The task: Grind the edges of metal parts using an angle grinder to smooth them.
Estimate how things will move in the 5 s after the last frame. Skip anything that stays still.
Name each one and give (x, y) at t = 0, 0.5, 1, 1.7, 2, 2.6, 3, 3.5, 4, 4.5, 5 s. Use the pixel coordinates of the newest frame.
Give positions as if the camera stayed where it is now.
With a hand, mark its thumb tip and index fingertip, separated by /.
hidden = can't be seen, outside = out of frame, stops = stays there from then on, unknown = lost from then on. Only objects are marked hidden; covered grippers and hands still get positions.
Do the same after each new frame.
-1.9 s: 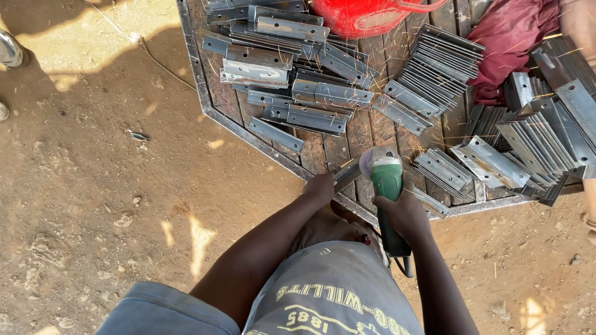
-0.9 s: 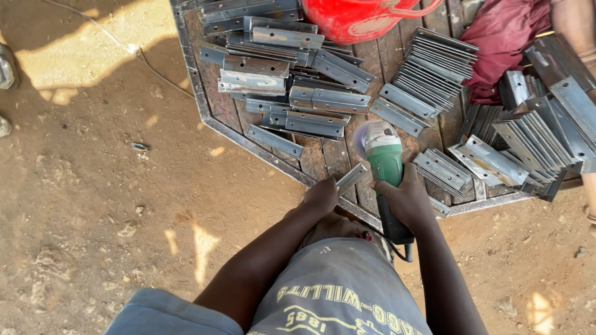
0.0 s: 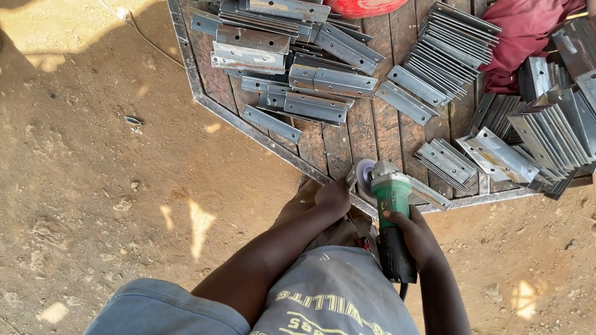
green angle grinder: (393, 209) (389, 200) (402, 213) (390, 198) (393, 203) (391, 209) (398, 216) (404, 222) (404, 216) (438, 240) (442, 261)
steel angle bracket with holes: (350, 180) (352, 178) (354, 174) (353, 177) (355, 176) (352, 179) (355, 174) (356, 174) (356, 179) (365, 172) (359, 184)
left hand: (344, 197)/(339, 193) (343, 195)/(338, 191) (352, 198)/(342, 195) (345, 200)/(338, 204) (346, 201)/(339, 203) (348, 203)/(339, 206) (347, 200)/(337, 202) (335, 195)/(330, 184) (335, 192)/(331, 176) (373, 185)/(349, 192) (369, 183)/(382, 175)
right hand: (373, 214)/(382, 212) (369, 201)/(380, 196) (398, 217)/(399, 216) (387, 205)/(377, 206) (399, 205)/(380, 212) (371, 213)/(386, 213) (381, 221)/(400, 223) (388, 232)/(406, 230) (386, 222)/(406, 221) (428, 245)/(434, 245) (434, 266)/(435, 267)

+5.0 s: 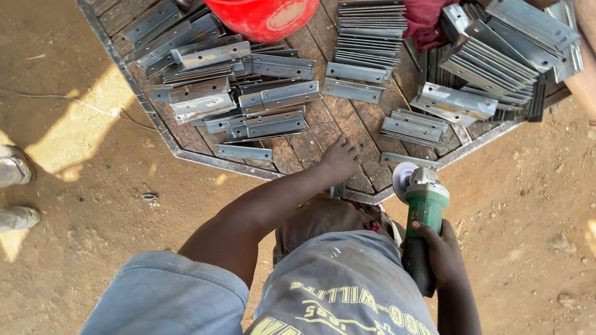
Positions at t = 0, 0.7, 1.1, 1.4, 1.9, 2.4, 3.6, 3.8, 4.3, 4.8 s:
green angle grinder: (424, 218) (419, 209) (389, 188) (370, 184) (363, 174) (353, 172) (373, 172) (369, 181) (372, 171) (359, 171)
steel angle bracket with holes: (339, 177) (321, 159) (330, 169) (332, 170) (332, 169) (329, 176) (332, 170) stops
left hand: (347, 173)/(357, 161) (315, 169)/(309, 162) (323, 168)/(322, 177) (326, 169)/(324, 181) (324, 170)/(324, 180) (323, 168)/(323, 181) (321, 168)/(326, 180) (323, 169)/(325, 177) (325, 181)/(321, 186) (325, 183)/(322, 186)
right hand: (416, 225)/(422, 226) (414, 215)/(416, 216) (378, 191)/(386, 192) (358, 189)/(367, 187) (351, 176)/(363, 173) (337, 175)/(354, 174) (354, 178)/(374, 177) (362, 191)/(372, 184) (358, 182)/(382, 178) (346, 182)/(371, 171)

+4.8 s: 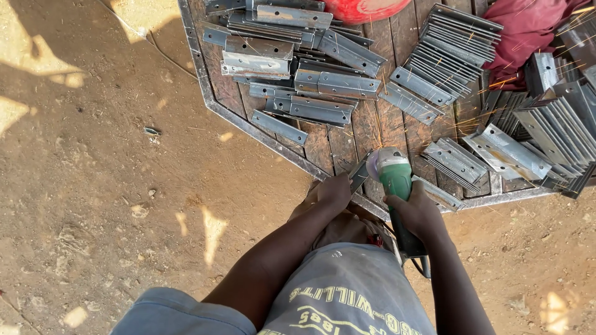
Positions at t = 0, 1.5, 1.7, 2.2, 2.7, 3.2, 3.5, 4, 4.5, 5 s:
green angle grinder: (398, 190) (401, 200) (400, 197) (399, 196) (407, 202) (425, 208) (430, 211) (429, 213) (422, 203) (399, 191)
steel angle bracket with holes: (359, 174) (368, 183) (368, 182) (370, 183) (370, 176) (364, 178) (347, 158) (343, 146) (345, 154) (342, 155)
left hand: (349, 186)/(343, 187) (363, 195)/(355, 190) (363, 194)/(354, 190) (362, 198)/(356, 195) (362, 196)/(356, 195) (356, 185)/(346, 191) (334, 163)/(321, 160) (329, 142)/(319, 131) (329, 142)/(316, 143) (329, 141)/(330, 157)
right hand: (384, 196)/(407, 193) (387, 201)/(396, 201) (380, 198)/(391, 198) (383, 198)/(399, 197) (400, 204)/(400, 206) (415, 213)/(417, 211) (418, 215)/(422, 210) (406, 222)/(422, 216) (407, 226)/(429, 204) (396, 216)/(411, 193)

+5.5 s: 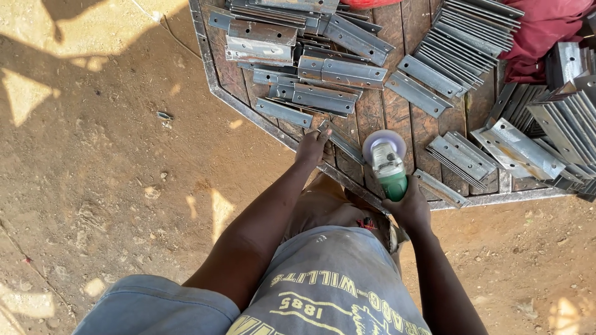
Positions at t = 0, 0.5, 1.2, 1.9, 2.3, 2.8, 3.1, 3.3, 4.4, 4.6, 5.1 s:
green angle grinder: (392, 179) (398, 177) (402, 180) (400, 199) (388, 170) (400, 195) (399, 190) (385, 159) (428, 245) (419, 230) (402, 167)
steel angle bracket with holes: (342, 143) (342, 143) (342, 144) (362, 155) (362, 156) (364, 155) (362, 155) (363, 158) (367, 160) (366, 140) (362, 143)
left hand: (329, 129)/(331, 145) (332, 129)/(332, 145) (322, 126)/(322, 134) (346, 140)/(350, 137) (347, 139)/(350, 139) (345, 137)/(349, 137) (346, 141)/(350, 141) (346, 141)/(349, 140) (366, 161)/(369, 149) (351, 147)/(351, 141) (349, 131)/(348, 135)
right hand: (385, 203)/(403, 181) (387, 199)/(408, 182) (390, 204)/(411, 187) (393, 226)/(410, 207) (380, 193)/(400, 175) (393, 220)/(414, 201) (389, 215)/(410, 198) (378, 183)/(398, 167) (411, 264)/(431, 256) (400, 253)/(424, 239) (388, 187)/(411, 174)

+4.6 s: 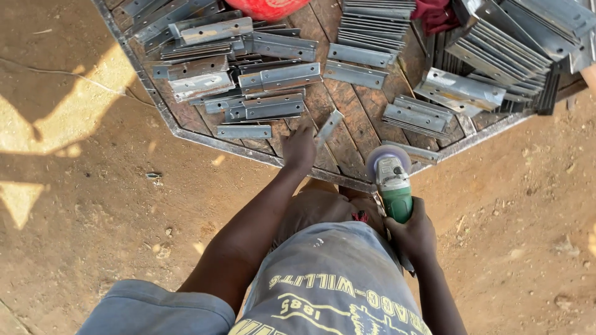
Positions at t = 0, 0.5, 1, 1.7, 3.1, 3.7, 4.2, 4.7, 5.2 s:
green angle grinder: (397, 195) (362, 143) (345, 170) (343, 173) (360, 144) (337, 170) (330, 170) (379, 150) (430, 194)
steel angle bracket with holes: (326, 131) (322, 134) (324, 130) (328, 128) (323, 135) (329, 128) (330, 126) (331, 130) (307, 130)
left hand: (315, 142)/(314, 137) (303, 127)/(307, 132) (302, 121)/(306, 125) (307, 123)/(308, 127) (307, 120)/(305, 124) (311, 114)/(309, 121) (313, 105)/(312, 121) (323, 137)/(316, 128) (286, 134)/(291, 127)
right hand: (386, 222)/(406, 203) (356, 166)/(373, 147) (348, 193)/(361, 171) (341, 199)/(356, 175) (354, 167)/(373, 150) (335, 194)/(353, 174) (331, 195)/(346, 174) (366, 174)/(389, 154) (409, 207)/(425, 205)

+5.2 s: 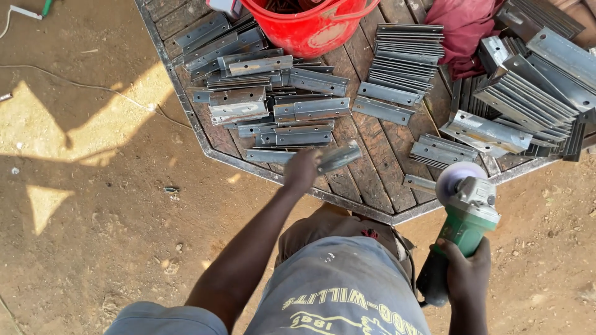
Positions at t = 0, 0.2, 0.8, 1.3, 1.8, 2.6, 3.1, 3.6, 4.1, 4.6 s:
green angle grinder: (463, 230) (477, 238) (546, 307) (542, 272) (433, 228) (426, 231) (424, 225) (456, 243) (449, 239) (459, 245)
steel angle bracket with holes: (335, 159) (312, 122) stops
steel angle bracket with holes: (426, 183) (426, 183) (472, 184) (423, 191) (379, 191) (375, 190) (379, 189) (382, 176) (375, 175) (376, 173)
left hand: (317, 162)/(322, 156) (292, 125)/(298, 119) (448, 190)/(453, 184) (379, 185)/(384, 181) (348, 185)/(350, 187) (348, 185)/(352, 185) (349, 183)/(350, 187) (351, 161)/(351, 149) (367, 172)/(353, 176) (367, 167)/(345, 168)
right hand: (442, 242)/(457, 241) (454, 248)/(472, 244) (531, 314)/(531, 306) (530, 288)/(538, 281) (427, 248)/(440, 236) (418, 249)/(435, 237) (420, 243)/(434, 230) (445, 261)/(464, 250) (437, 257)/(456, 247) (442, 259)/(465, 254)

